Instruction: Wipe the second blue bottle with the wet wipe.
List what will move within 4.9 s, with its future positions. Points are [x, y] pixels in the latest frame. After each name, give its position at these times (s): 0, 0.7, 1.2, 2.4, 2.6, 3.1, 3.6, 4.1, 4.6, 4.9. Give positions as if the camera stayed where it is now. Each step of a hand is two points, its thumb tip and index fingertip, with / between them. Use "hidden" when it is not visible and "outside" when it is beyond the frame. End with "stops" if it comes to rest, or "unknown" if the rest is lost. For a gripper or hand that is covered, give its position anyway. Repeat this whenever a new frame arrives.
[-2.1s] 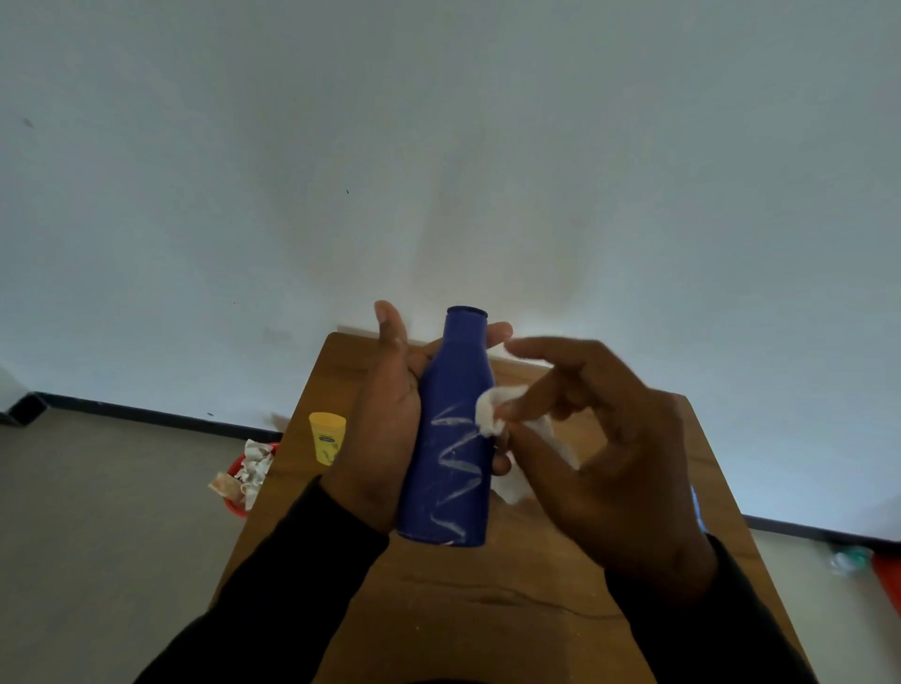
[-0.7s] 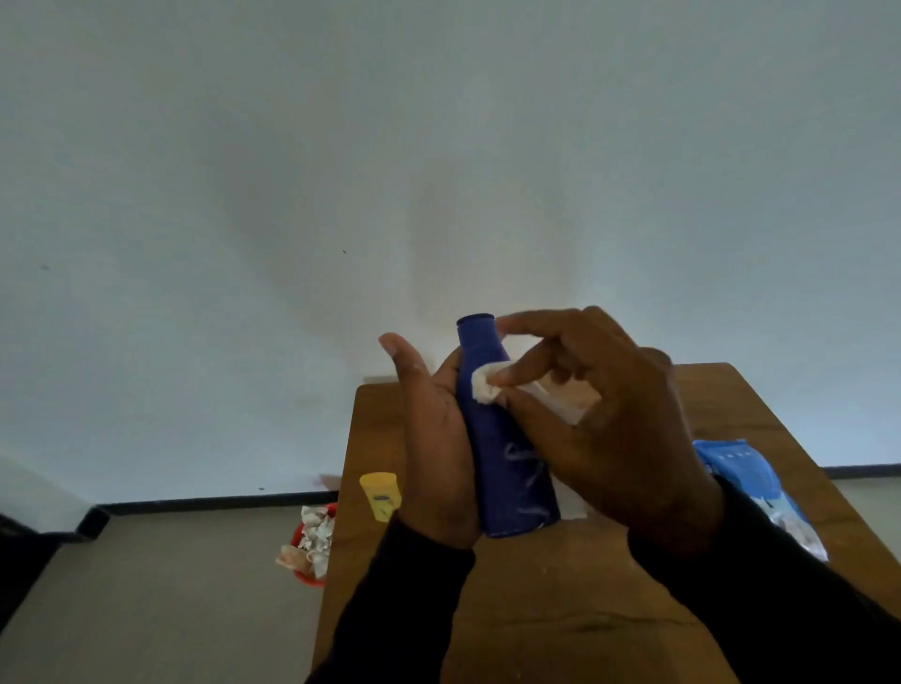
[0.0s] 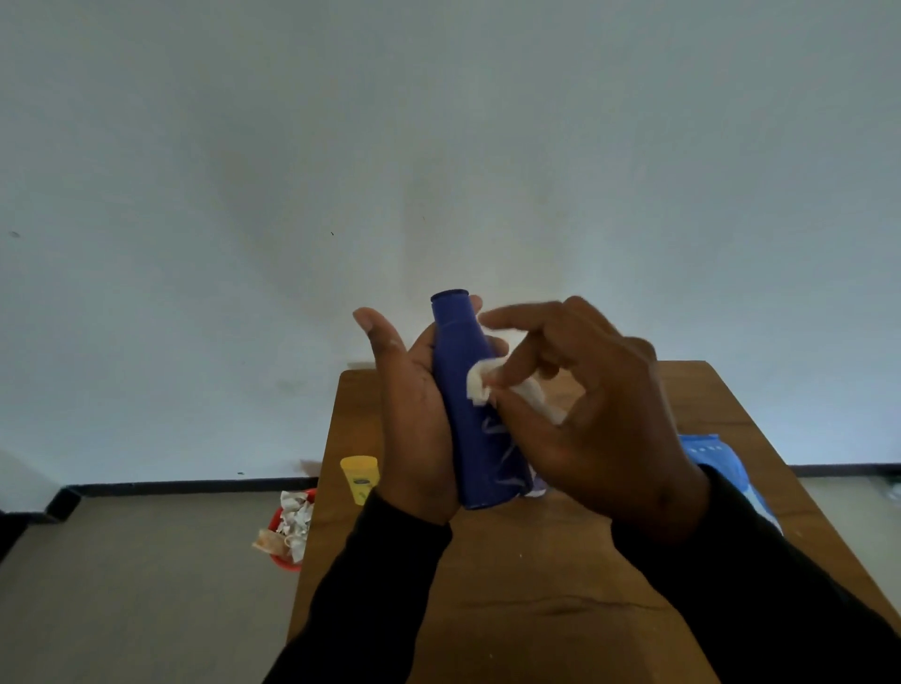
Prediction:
tall dark blue bottle: [469, 405] [463, 408] [475, 414] [471, 409] [466, 412] [469, 411] [459, 406] [438, 412] stops
white wet wipe: [500, 388] [520, 450] [548, 415] [556, 482] [551, 469] [543, 477] [522, 445] [530, 464] [552, 507] [548, 506]
left hand: [388, 319]/[502, 317] [372, 330]/[486, 313] [377, 329]/[495, 312] [385, 335]/[487, 330] [378, 337]/[483, 332] [381, 336]/[487, 332] [379, 341]/[475, 338] [361, 352]/[442, 350] [365, 349]/[441, 353] [368, 347]/[444, 353]
right hand: [489, 388]/[484, 327] [494, 445]/[482, 387] [501, 398]/[502, 344] [516, 419]/[515, 363] [517, 457]/[509, 404] [512, 422]/[511, 375] [486, 446]/[479, 406] [497, 474]/[489, 438] [509, 447]/[505, 408] [505, 435]/[507, 398]

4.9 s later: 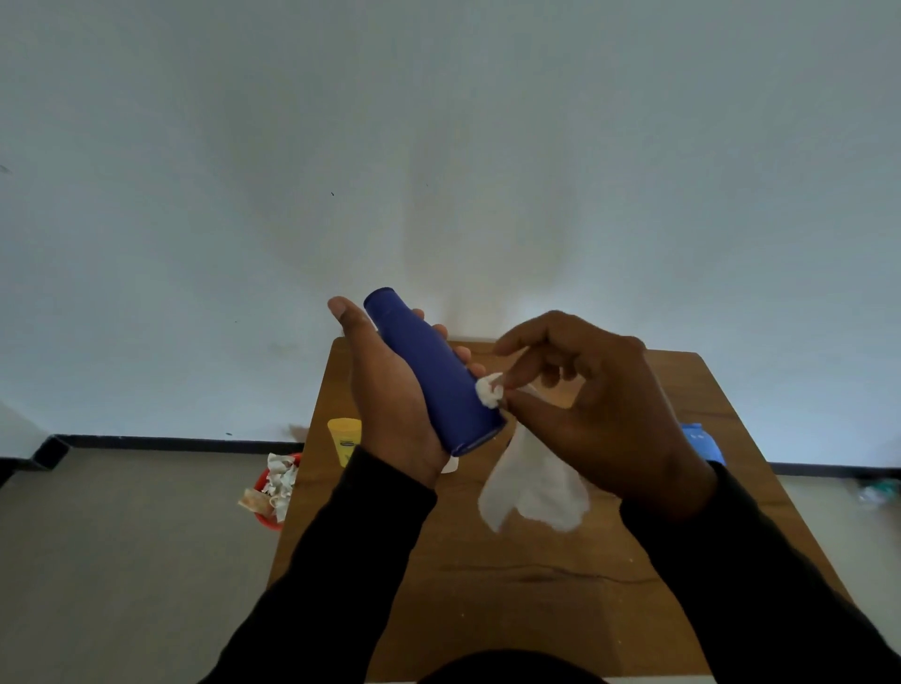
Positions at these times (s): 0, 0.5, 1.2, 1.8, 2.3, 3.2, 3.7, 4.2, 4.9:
tall dark blue bottle: [431, 372] [452, 377] [496, 413] [505, 422] [505, 423] [487, 416] [498, 431] [503, 430] [506, 438]
white wet wipe: [527, 463] [522, 458] [547, 378] [551, 368] [552, 368] [569, 420] [585, 428] [586, 377] [546, 376]
left hand: [360, 298]/[437, 314] [383, 297]/[467, 316] [468, 315]/[542, 371] [448, 320]/[557, 365] [451, 322]/[562, 369] [483, 334]/[523, 370] [481, 340]/[543, 365] [491, 339]/[536, 365] [494, 336]/[536, 373]
right hand: [491, 393]/[495, 356] [483, 406]/[486, 362] [528, 320]/[540, 281] [513, 351]/[517, 316] [513, 354]/[518, 316] [550, 333]/[572, 298] [565, 336]/[578, 312] [543, 342]/[531, 339] [510, 357]/[518, 345]

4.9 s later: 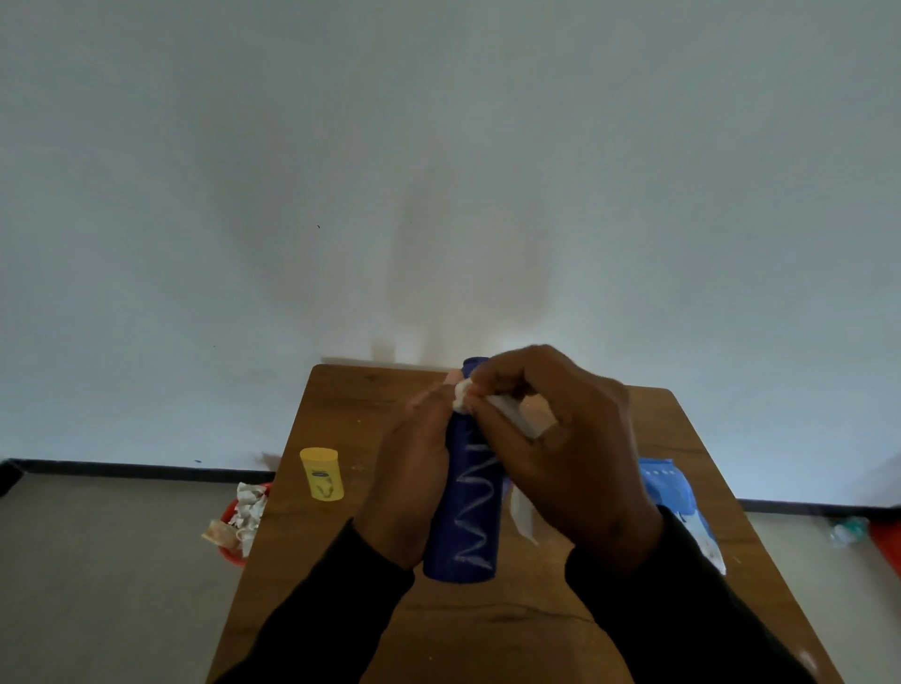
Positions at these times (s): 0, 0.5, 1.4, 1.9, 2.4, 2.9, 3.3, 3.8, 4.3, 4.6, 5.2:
tall dark blue bottle: [469, 472] [474, 473] [454, 460] [466, 465] [453, 457] [455, 452] [441, 446] [425, 430] [428, 449] [420, 445] [419, 440]
white wet wipe: [507, 412] [507, 400] [523, 413] [516, 414] [507, 443] [505, 429] [512, 500] [467, 474] [502, 506] [502, 519] [491, 549]
left hand: [460, 372]/[500, 408] [447, 361]/[492, 428] [415, 350]/[498, 389] [445, 368]/[499, 387] [417, 363]/[474, 364] [412, 360]/[470, 355] [395, 354]/[452, 348] [391, 356]/[442, 353] [387, 356]/[440, 357] [386, 354]/[439, 359] [371, 354]/[428, 359]
right hand: [474, 393]/[481, 381] [472, 378]/[478, 369] [491, 397]/[500, 388] [476, 397]/[484, 388] [467, 428]/[471, 412] [459, 417]/[463, 405] [469, 413]/[479, 401] [424, 462]/[425, 449] [450, 425]/[461, 408] [457, 437]/[467, 424] [439, 450]/[446, 439]

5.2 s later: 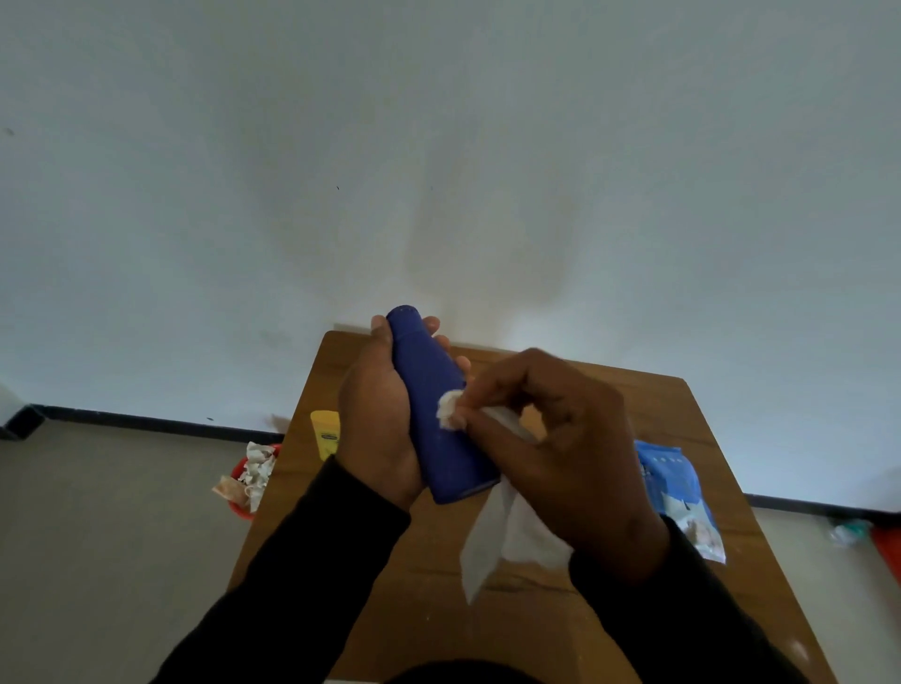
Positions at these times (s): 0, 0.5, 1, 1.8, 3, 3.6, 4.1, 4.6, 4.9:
tall dark blue bottle: [434, 405] [422, 400] [411, 385] [439, 402] [454, 391] [444, 402] [435, 390] [439, 384] [475, 403]
white wet wipe: [504, 515] [505, 453] [492, 538] [467, 493] [464, 470] [471, 469] [474, 460] [491, 484] [508, 451]
left hand: [390, 314]/[448, 324] [368, 306]/[426, 321] [362, 312]/[409, 319] [395, 349]/[454, 361] [450, 352]/[490, 383] [445, 356]/[473, 384] [421, 346]/[441, 377] [417, 332]/[442, 344] [458, 339]/[501, 334]
right hand: [455, 414]/[465, 403] [453, 444]/[463, 428] [468, 450]/[494, 411] [464, 432]/[486, 424] [478, 415]/[478, 406] [485, 402]/[482, 398] [467, 425]/[457, 419] [506, 397]/[502, 395] [505, 404]/[502, 398]

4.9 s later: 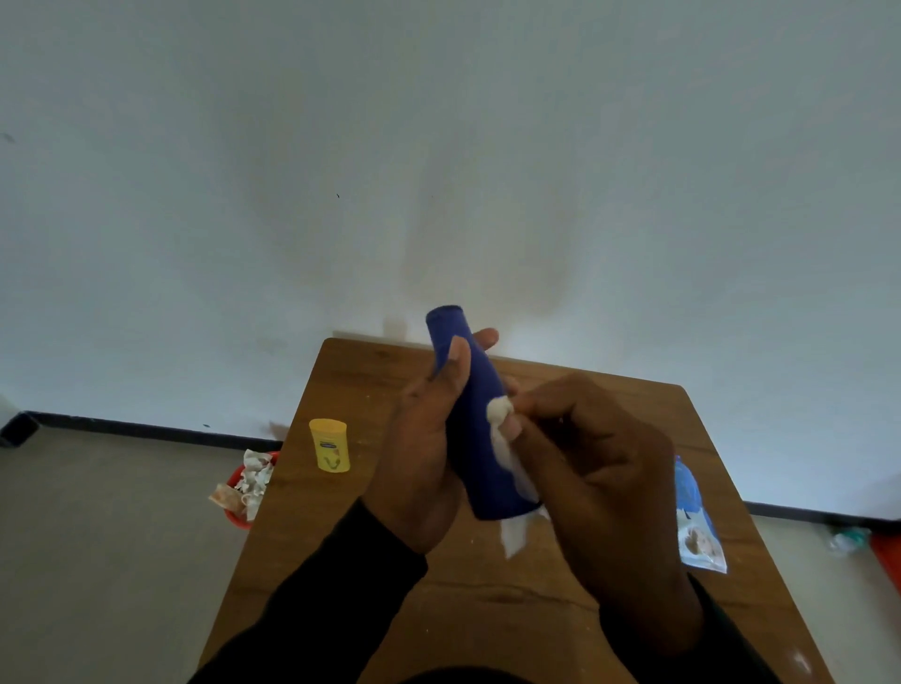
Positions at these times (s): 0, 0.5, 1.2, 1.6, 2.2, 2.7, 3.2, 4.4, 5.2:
tall dark blue bottle: [477, 413] [518, 474] [518, 460] [485, 418] [502, 439] [517, 449] [499, 436] [553, 409] [610, 455]
white wet wipe: [511, 463] [580, 411] [553, 392] [616, 469] [565, 459] [588, 433] [588, 451] [627, 508] [639, 509]
left hand: [460, 350]/[502, 344] [558, 421]/[548, 430] [471, 374]/[538, 402] [530, 410]/[511, 404] [563, 429]/[537, 406] [560, 443]/[542, 423] [562, 428]/[511, 334] [583, 402]/[562, 406] [609, 470]/[603, 443]
right hand: [508, 415]/[504, 409] [607, 319]/[604, 318] [571, 342]/[566, 343] [593, 351]/[586, 362] [547, 416]/[549, 420] [545, 395]/[542, 385] [540, 414]/[536, 407] [604, 445]/[594, 426] [612, 473]/[605, 457]

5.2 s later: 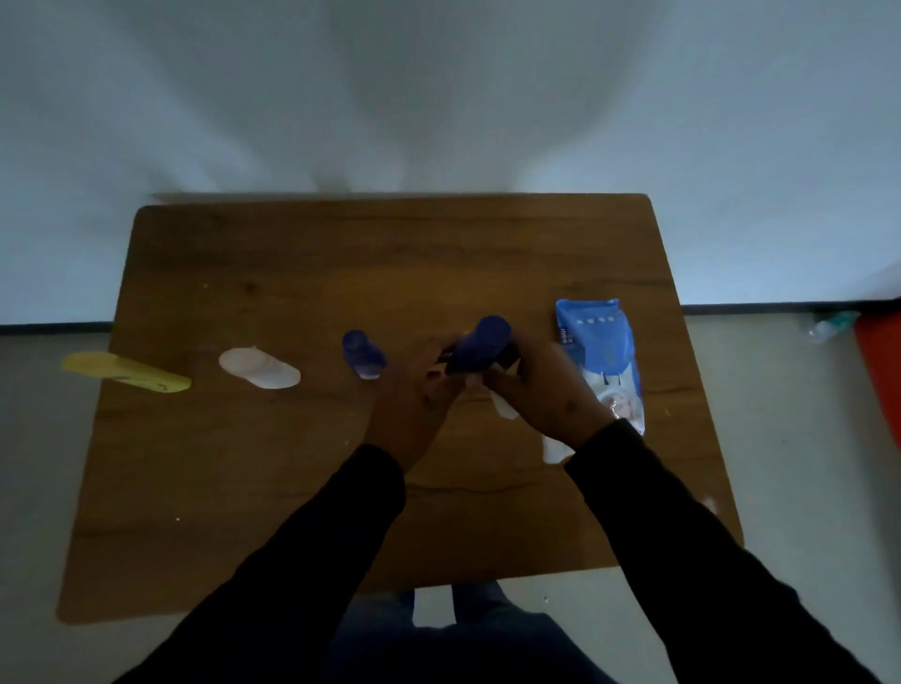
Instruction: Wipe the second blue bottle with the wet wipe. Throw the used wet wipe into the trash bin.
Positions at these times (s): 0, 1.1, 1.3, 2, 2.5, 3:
white wet wipe: [512, 412] [494, 418] [494, 418] [514, 421] [321, 419] outside
left hand: [471, 371]/[466, 332] [447, 372]/[454, 348] [446, 373]/[457, 349] [428, 399]/[411, 373] [308, 428]/[336, 415] outside
right hand: [482, 369]/[477, 347] [475, 371]/[469, 355] [472, 371]/[469, 353] [510, 388]/[508, 369] [337, 393]/[318, 390] outside

